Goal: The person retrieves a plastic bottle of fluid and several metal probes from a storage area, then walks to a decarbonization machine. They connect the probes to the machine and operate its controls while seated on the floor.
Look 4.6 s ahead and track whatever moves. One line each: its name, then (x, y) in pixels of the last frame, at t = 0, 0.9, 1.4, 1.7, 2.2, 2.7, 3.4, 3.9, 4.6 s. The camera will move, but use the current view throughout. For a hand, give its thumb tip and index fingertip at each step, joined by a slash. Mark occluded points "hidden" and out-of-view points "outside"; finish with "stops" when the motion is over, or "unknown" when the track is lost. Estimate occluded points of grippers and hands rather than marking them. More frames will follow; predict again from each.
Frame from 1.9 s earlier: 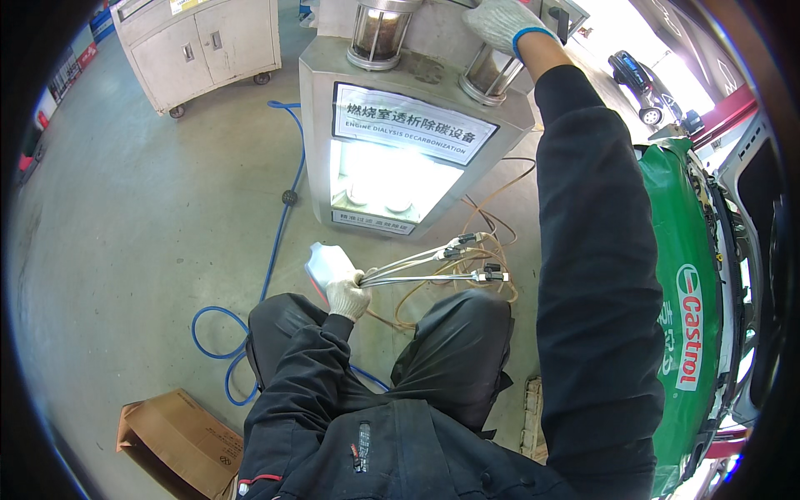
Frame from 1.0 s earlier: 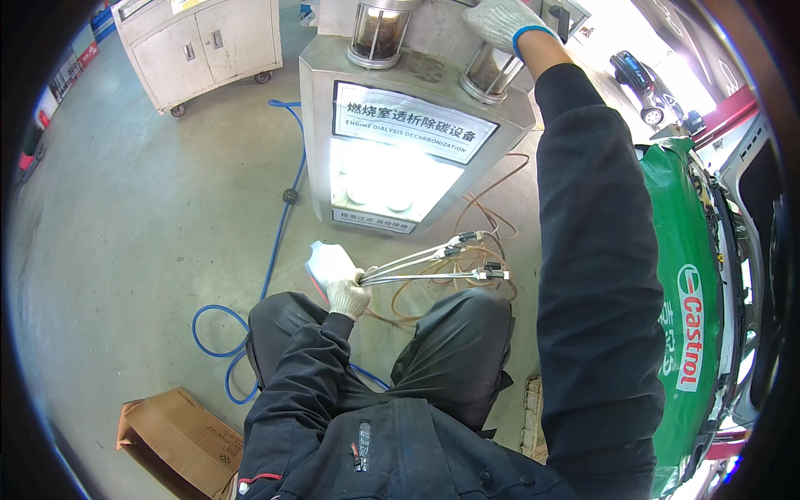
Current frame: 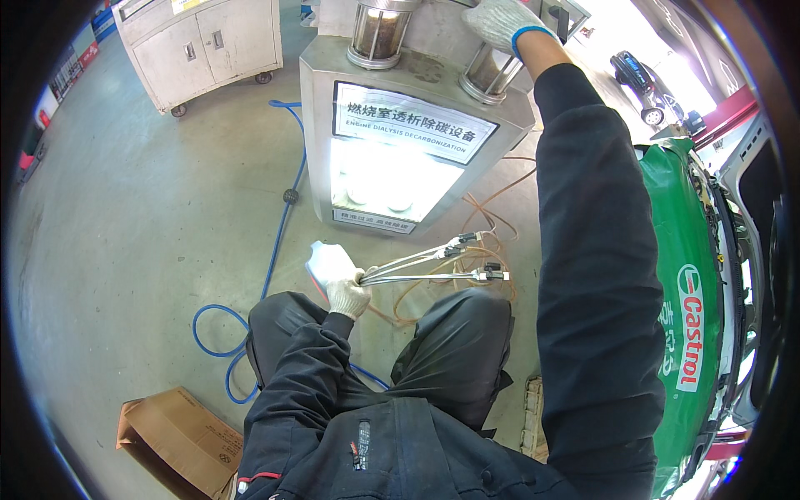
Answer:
right hand: (482, 24)/(487, 26) (483, 25)/(487, 25) (484, 26)/(488, 27) (485, 25)/(487, 26) (480, 19)/(473, 8) (476, 16)/outside (479, 13)/outside (475, 17)/(481, 20) (479, 19)/(485, 19)

